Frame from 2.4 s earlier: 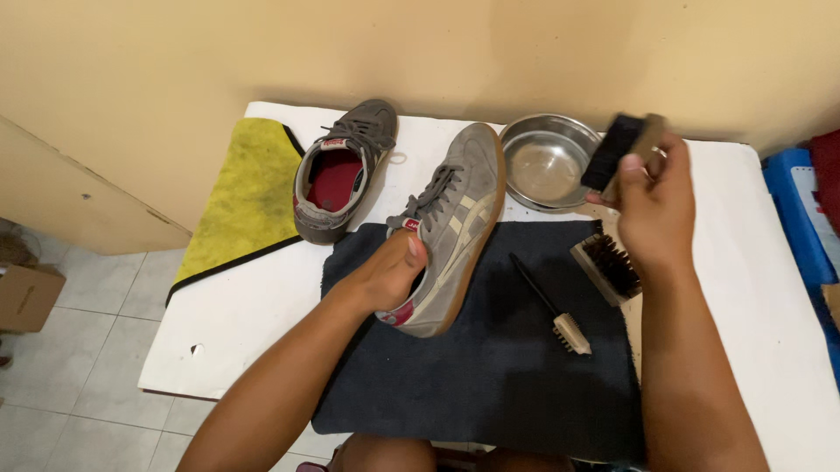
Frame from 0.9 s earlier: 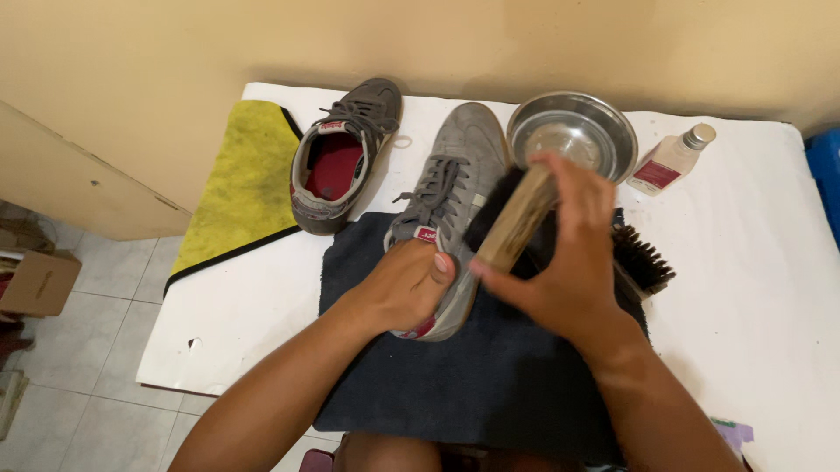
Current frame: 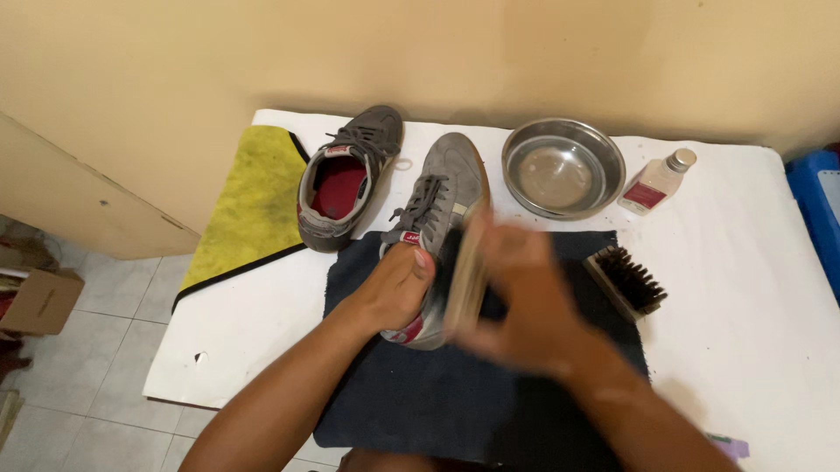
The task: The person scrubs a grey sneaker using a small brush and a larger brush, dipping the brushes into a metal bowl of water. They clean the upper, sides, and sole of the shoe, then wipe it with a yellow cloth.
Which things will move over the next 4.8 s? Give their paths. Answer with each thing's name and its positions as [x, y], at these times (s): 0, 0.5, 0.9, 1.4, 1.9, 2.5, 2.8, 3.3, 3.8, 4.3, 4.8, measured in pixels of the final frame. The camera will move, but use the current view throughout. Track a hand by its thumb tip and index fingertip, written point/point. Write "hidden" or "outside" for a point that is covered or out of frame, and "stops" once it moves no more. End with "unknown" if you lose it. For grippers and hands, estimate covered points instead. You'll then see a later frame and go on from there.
large wooden brush with black bristles: [461, 275] [485, 221] [455, 317] [443, 296] [485, 218] [481, 276] [471, 293] [452, 342] [448, 336] [447, 331] [456, 315]
left hand: [424, 259]/[407, 287] [424, 261]/[405, 286] [430, 261]/[413, 285] [416, 250]/[399, 272] [450, 297]/[418, 299] [457, 302]/[438, 296] [443, 283]/[430, 287] [432, 277]/[431, 292] [427, 271]/[439, 283] [419, 252]/[409, 274] [421, 250]/[401, 271]
right hand: [444, 332]/[472, 222] [464, 264]/[518, 164] [444, 364]/[456, 283] [426, 347]/[442, 261] [469, 266]/[517, 160] [469, 336]/[493, 227] [454, 338]/[470, 253] [445, 387]/[441, 307] [446, 385]/[439, 293] [438, 382]/[445, 289] [433, 354]/[450, 302]

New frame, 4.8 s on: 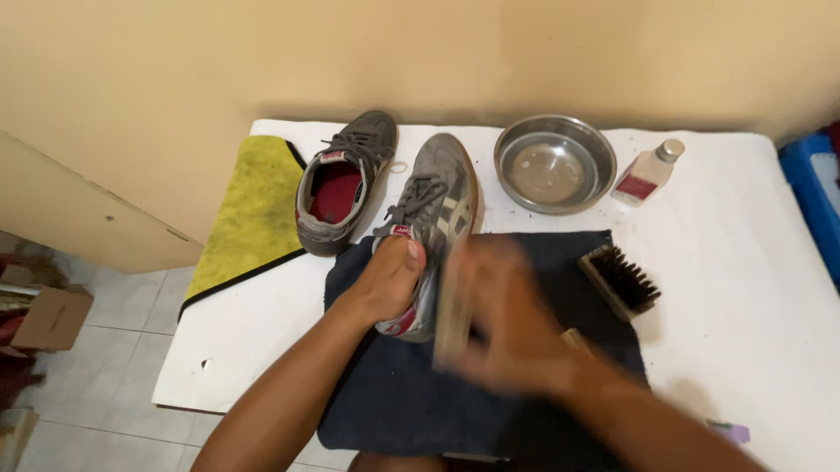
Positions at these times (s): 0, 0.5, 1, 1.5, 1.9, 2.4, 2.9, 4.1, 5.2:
grey sneaker with cream stripes: [430, 228] [431, 227] [430, 233] [431, 232] [437, 231] [423, 232] [431, 228] [425, 232] [434, 245]
large wooden brush with black bristles: [450, 309] [466, 269] [572, 165] [571, 130] [576, 151] [479, 234] [467, 258] [462, 239] [495, 214]
left hand: [416, 248]/[398, 270] [416, 252]/[404, 275] [424, 246]/[401, 273] [442, 268]/[407, 288] [449, 280]/[419, 302] [418, 252]/[412, 280] [427, 260]/[412, 282] [436, 283]/[428, 286] [428, 289]/[464, 277]
right hand: [428, 348]/[445, 297] [451, 306]/[474, 215] [548, 197]/[608, 99] [542, 160]/[603, 69] [543, 192]/[640, 88] [458, 266]/[504, 180] [456, 304]/[481, 201] [456, 290]/[470, 187] [477, 257]/[517, 161]

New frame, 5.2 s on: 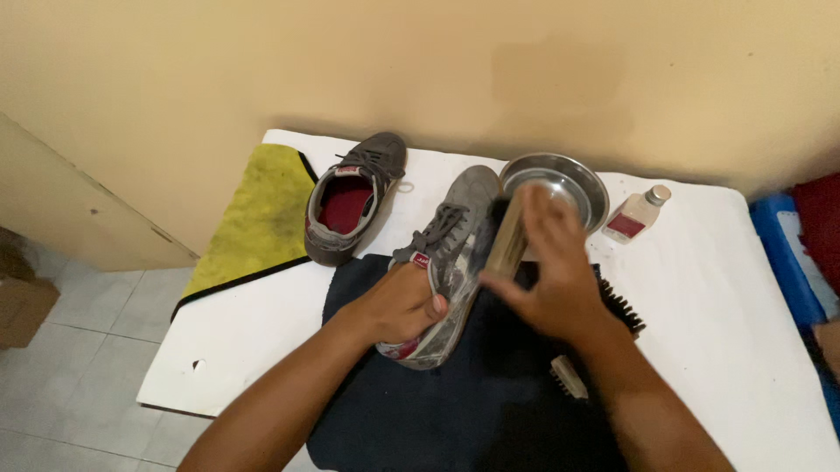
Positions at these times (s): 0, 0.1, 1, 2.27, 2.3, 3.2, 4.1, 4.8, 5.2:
grey sneaker with cream stripes: [444, 262] [436, 257] [434, 236] [464, 277] [466, 278] [447, 297] [441, 306] stops
large wooden brush with black bristles: [503, 237] [464, 293] [440, 332] [557, 243] [556, 244] [541, 249] [511, 242] [511, 246] [488, 294]
left hand: [439, 302]/[467, 296] [430, 295]/[421, 301] [424, 260]/[420, 291] [478, 290]/[441, 325] [483, 292]/[442, 328] [460, 279]/[447, 332] [487, 359]/[453, 334] [479, 367]/[421, 357] [470, 363]/[410, 358]
right hand: [481, 278]/[528, 191] [453, 343]/[471, 251] [434, 390]/[452, 282] [584, 278]/[607, 208] [577, 278]/[599, 208] [518, 278]/[589, 202] [485, 268]/[557, 191] [483, 274]/[538, 197] [467, 344]/[493, 233]

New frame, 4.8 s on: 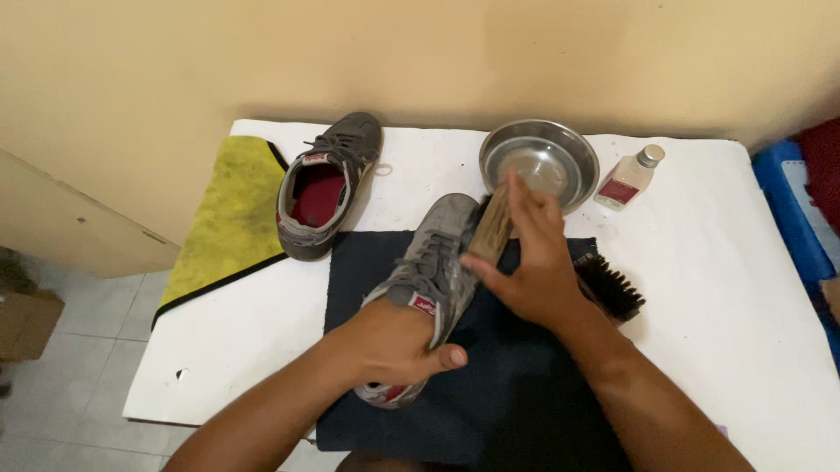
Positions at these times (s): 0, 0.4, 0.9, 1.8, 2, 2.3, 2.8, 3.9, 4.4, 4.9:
large wooden brush with black bristles: [488, 227] [466, 280] [468, 293] [473, 243] [478, 234] [474, 236] [485, 240] [544, 163] [553, 129] [560, 196]
left hand: [464, 357]/[408, 348] [456, 352]/[397, 349] [473, 353]/[409, 348] [469, 354]/[424, 328] [470, 364]/[417, 342] [468, 357]/[408, 346] [450, 319]/[385, 332] [446, 300]/[406, 332] [418, 312]/[398, 328] [426, 330]/[397, 331]
right hand: [462, 258]/[513, 172] [449, 334]/[467, 215] [452, 349]/[466, 223] [450, 265]/[493, 178] [457, 255]/[500, 170] [448, 264]/[488, 174] [462, 271]/[500, 181] [535, 188]/[562, 93] [524, 166]/[579, 88] [545, 228]/[612, 131]

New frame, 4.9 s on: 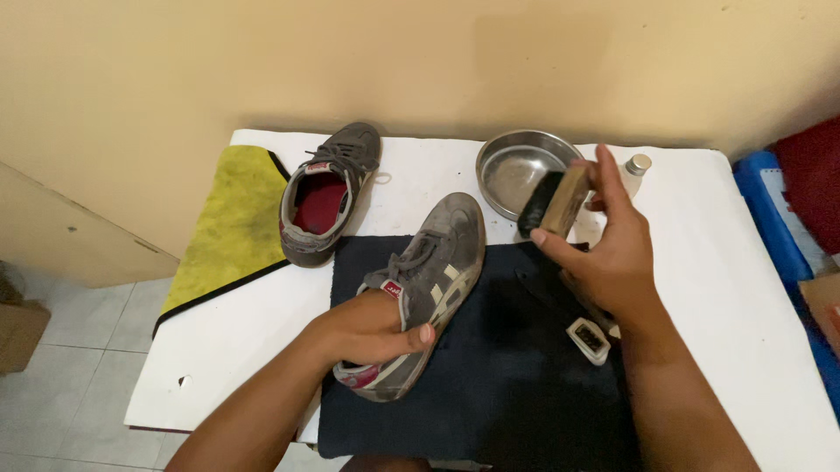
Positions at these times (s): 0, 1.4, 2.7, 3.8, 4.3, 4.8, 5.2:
grey sneaker with cream stripes: [420, 291] [412, 314] [408, 303] [411, 287] [414, 286] [414, 281] [410, 280]
large wooden brush with black bristles: [555, 205] [489, 268] [491, 240] [415, 376] [423, 362] [417, 354] [451, 259]
left hand: [427, 334]/[397, 335] [444, 363]/[413, 361] [413, 295]/[416, 335] [397, 287]/[385, 310] [398, 282]/[412, 321] [403, 287]/[436, 307] [389, 256]/[445, 246]
right hand: [541, 235]/[603, 143] [471, 315]/[513, 209] [465, 268]/[530, 189] [402, 443]/[420, 329] [407, 430]/[433, 313] [401, 420]/[433, 302] [430, 301]/[500, 207]

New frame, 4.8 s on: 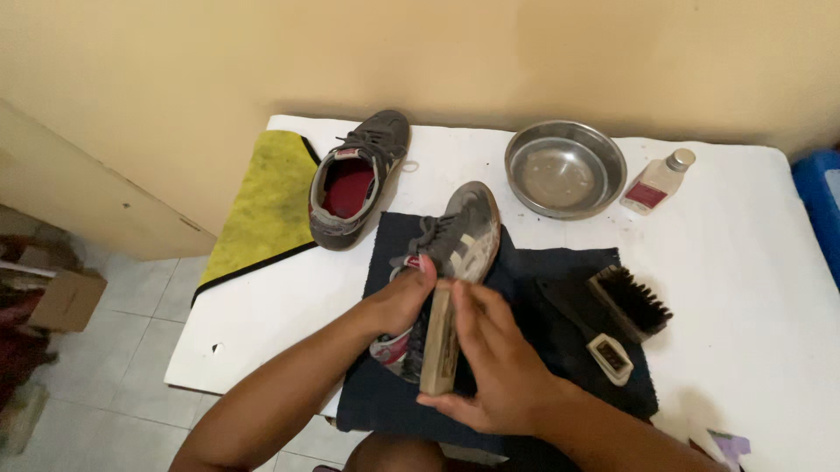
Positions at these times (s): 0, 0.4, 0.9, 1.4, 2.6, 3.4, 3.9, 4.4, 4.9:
grey sneaker with cream stripes: [440, 269] [435, 267] [433, 256] stops
large wooden brush with black bristles: [437, 338] [476, 248] [472, 262] [485, 256] [493, 266] [510, 255] [465, 298] [458, 314] [462, 307]
left hand: [427, 274]/[460, 296] [415, 242]/[471, 236] [424, 239]/[454, 241] [442, 236]/[462, 261] [471, 251]/[448, 295] [451, 294]/[421, 317] [439, 309]/[426, 306] [437, 301]/[436, 294] [439, 300]/[429, 298]
right hand: [418, 401]/[454, 288] [453, 288]/[528, 196] [449, 306]/[515, 210] [466, 291]/[519, 204] [469, 292]/[506, 218] [496, 278]/[537, 211] [446, 347]/[479, 249] [443, 371]/[469, 255] [448, 365]/[472, 248]

